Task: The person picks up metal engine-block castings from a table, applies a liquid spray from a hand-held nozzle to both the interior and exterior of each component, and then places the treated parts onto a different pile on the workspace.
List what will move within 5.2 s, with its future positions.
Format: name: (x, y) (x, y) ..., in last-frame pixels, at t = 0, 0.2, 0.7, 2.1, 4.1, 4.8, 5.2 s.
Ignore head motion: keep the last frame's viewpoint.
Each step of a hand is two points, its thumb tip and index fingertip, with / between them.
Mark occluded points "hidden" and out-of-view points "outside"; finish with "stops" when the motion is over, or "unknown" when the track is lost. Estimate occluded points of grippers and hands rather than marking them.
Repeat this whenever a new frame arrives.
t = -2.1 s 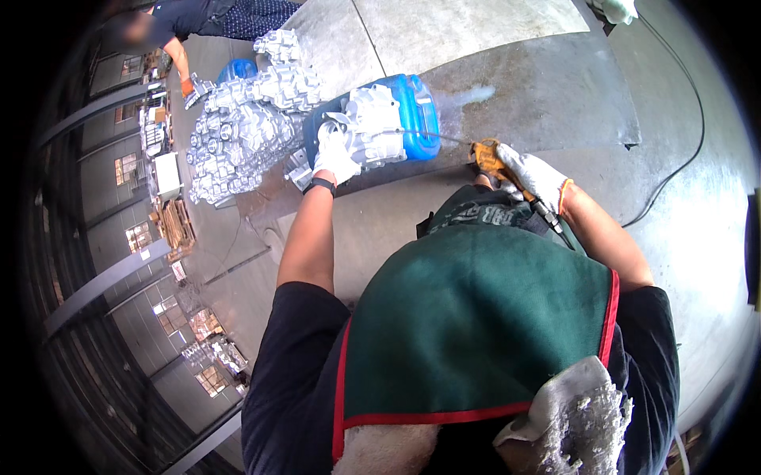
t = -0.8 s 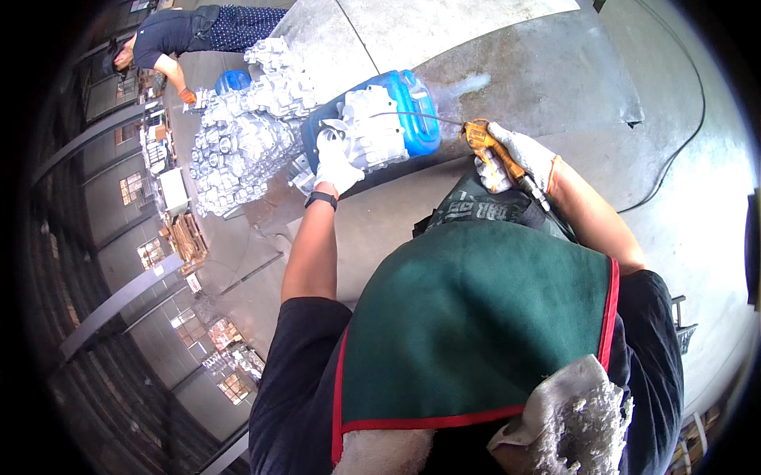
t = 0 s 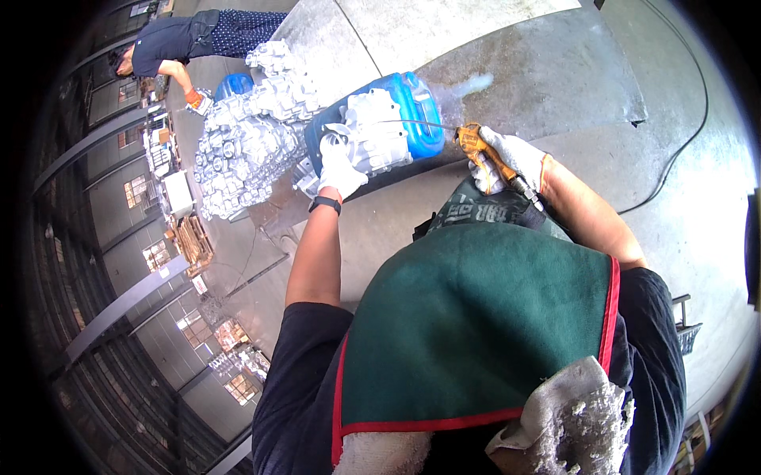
silver metal engine casting: (370, 131) (371, 130) (372, 129) (374, 136) (375, 134) (373, 134) (351, 142)
orange spray gun with long nozzle: (477, 144) (475, 142) (477, 140) (486, 126) (486, 145) (479, 140) (494, 128)
right hand: (483, 128)/(470, 154) (483, 128)/(472, 153) (481, 129)/(478, 157) (494, 118)/(493, 149) (493, 134)/(490, 160) (482, 131)/(483, 159) (503, 124)/(508, 164)

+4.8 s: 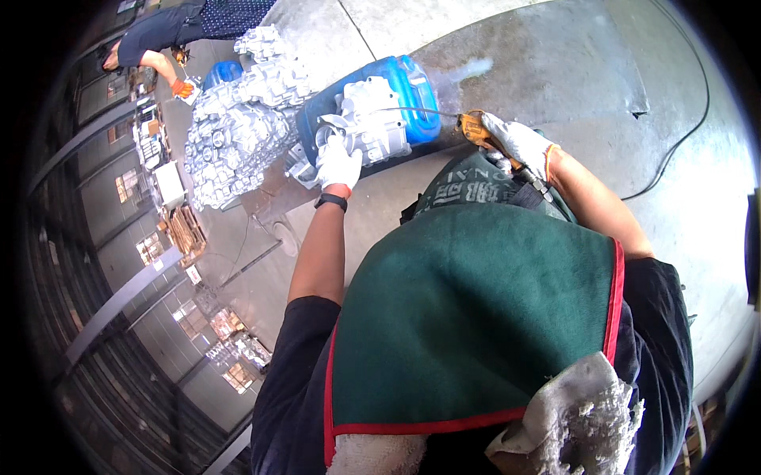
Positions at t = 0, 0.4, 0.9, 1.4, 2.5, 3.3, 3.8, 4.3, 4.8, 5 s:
silver metal engine casting: (367, 121) (344, 129) (327, 141) (366, 124) (369, 122) (364, 123) (370, 117) (332, 143) (356, 119) (350, 129)
orange spray gun with long nozzle: (479, 129) (497, 118) (467, 142) (495, 114) (485, 121) (525, 98) (496, 83) (533, 83) (556, 73) (539, 103)
left hand: (356, 151)/(338, 139) (321, 161)/(307, 149) (307, 176)/(297, 164) (353, 152)/(337, 141) (352, 149)/(339, 140) (337, 140)/(320, 140) (352, 131)/(348, 128) (370, 110)/(359, 119) (412, 93)/(390, 97) (371, 94)/(367, 93)
right hand: (483, 120)/(484, 148) (507, 114)/(510, 155) (482, 140)/(491, 161) (505, 101)/(503, 138) (490, 108)/(488, 136) (528, 89)/(529, 119) (507, 72)/(494, 82) (547, 75)/(523, 87) (558, 70)/(549, 87) (541, 88)/(537, 99)

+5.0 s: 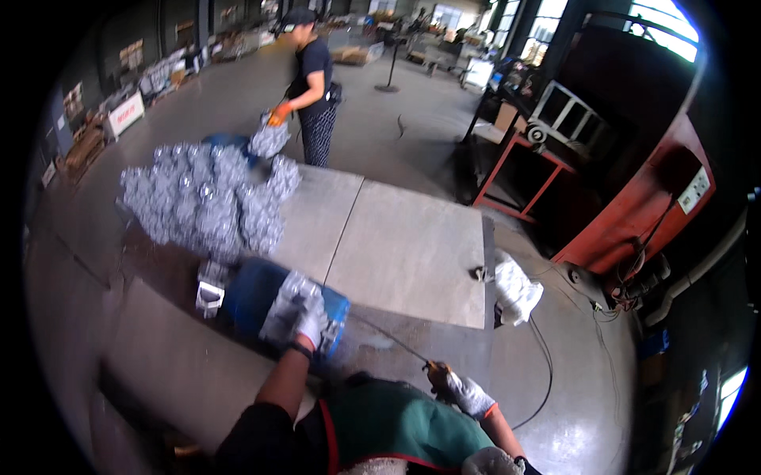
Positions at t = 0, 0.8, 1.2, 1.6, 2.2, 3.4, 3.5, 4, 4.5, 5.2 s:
silver metal engine casting: (291, 309) (311, 313) (297, 298) stops
orange spray gun with long nozzle: (439, 378) (403, 310) (422, 335) (428, 346) (419, 346) (430, 358) (433, 367) (429, 368) (429, 369) (426, 360)
left hand: (329, 304)/(322, 299) (291, 294)/(278, 302) (267, 279)/(262, 294) (256, 276)/(254, 293) stops
right hand: (449, 371)/(435, 376) (401, 312)/(414, 321) (429, 321)/(414, 339) (439, 329)/(419, 352) (431, 330)/(412, 351) (439, 341)/(421, 361) (443, 349)/(425, 369) (438, 352)/(422, 371) (438, 353)/(423, 372) (439, 346)/(418, 366)

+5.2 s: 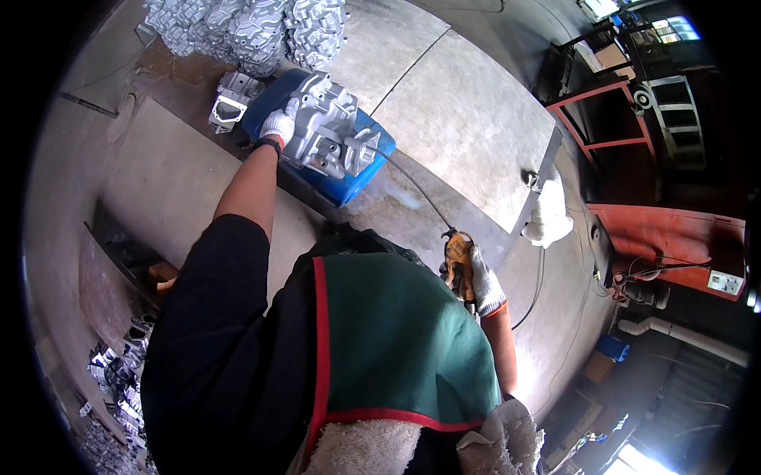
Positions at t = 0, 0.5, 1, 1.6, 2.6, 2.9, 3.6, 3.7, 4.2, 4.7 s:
silver metal engine casting: (329, 126) (328, 127) (316, 127) (311, 126) (313, 127) (312, 128) (312, 128) (312, 128) (314, 127) (338, 139)
orange spray gun with long nozzle: (459, 253) (455, 256) (455, 264) (451, 240) (447, 250) (442, 247) (459, 260) (463, 259) (450, 249) (466, 243)
left hand: (295, 98)/(284, 116) (294, 99)/(285, 118) (286, 97)/(277, 118) (284, 94)/(271, 116) (285, 95)/(273, 115) (286, 95)/(275, 115) (285, 96)/(275, 116) (285, 96)/(276, 116) (286, 97)/(277, 117) (315, 121)/(303, 119)
right hand: (478, 245)/(447, 255) (474, 250)/(445, 257) (469, 260)/(450, 278) (468, 234)/(440, 248) (461, 243)/(438, 256) (456, 241)/(433, 255) (477, 252)/(450, 257) (480, 254)/(453, 260) (470, 242)/(442, 257) (486, 241)/(454, 243)

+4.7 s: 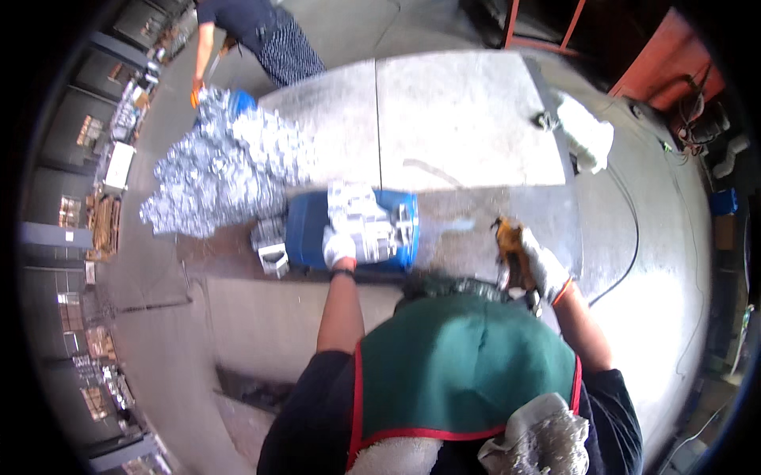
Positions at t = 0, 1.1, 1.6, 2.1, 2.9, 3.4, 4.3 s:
silver metal engine casting: (366, 223) (357, 202) (360, 200) (363, 203) (367, 202) (361, 203) (419, 227)
orange spray gun with long nozzle: (510, 243) (509, 253) (491, 265) (493, 263) (484, 265) (486, 275) (498, 268)
left hand: (338, 224)/(330, 228) (351, 198)/(340, 197) (358, 192)/(346, 193) (364, 193)/(350, 194) (374, 194)/(355, 192) (366, 189)/(350, 187) (421, 259)/(426, 248)
right hand: (525, 230)/(501, 250) (522, 244)/(507, 268) (501, 254)/(491, 278) (502, 252)/(492, 276) (488, 258)/(482, 283) (493, 269)/(491, 294) (506, 261)/(493, 277)

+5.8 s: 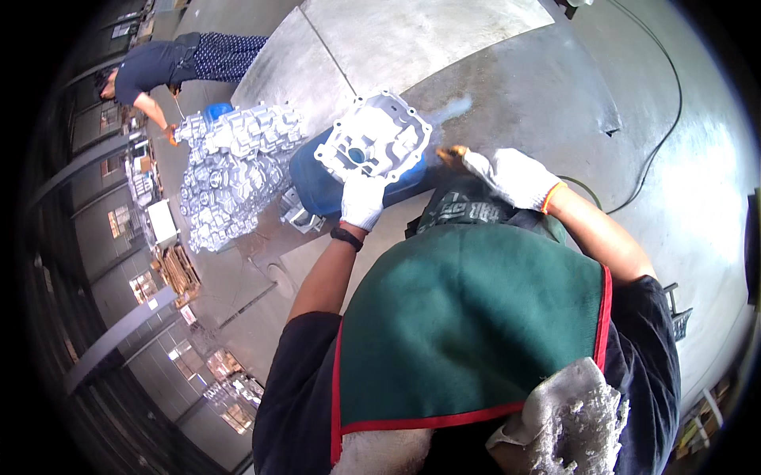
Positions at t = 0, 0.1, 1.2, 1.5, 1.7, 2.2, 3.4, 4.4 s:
silver metal engine casting: (375, 140) (375, 141) (314, 166) (307, 155) (326, 155) (344, 166) (337, 192) (334, 198)
orange spray gun with long nozzle: (457, 158) (443, 153) (350, 147) (338, 107) (382, 101) (381, 140) (432, 160) (450, 165)
left hand: (381, 184)/(382, 180) (381, 185)/(382, 181) (359, 165)/(341, 167) (341, 149)/(330, 160) (293, 159)/(302, 160) (295, 189)/(315, 186) (316, 208)/(309, 202) (319, 210)/(313, 210)
right hand: (465, 159)/(485, 177) (449, 154)/(469, 168) (342, 145)/(371, 130) (318, 90)/(337, 109) (367, 83)/(376, 99) (375, 138)/(397, 147) (423, 143)/(436, 167) (439, 159)/(457, 164)

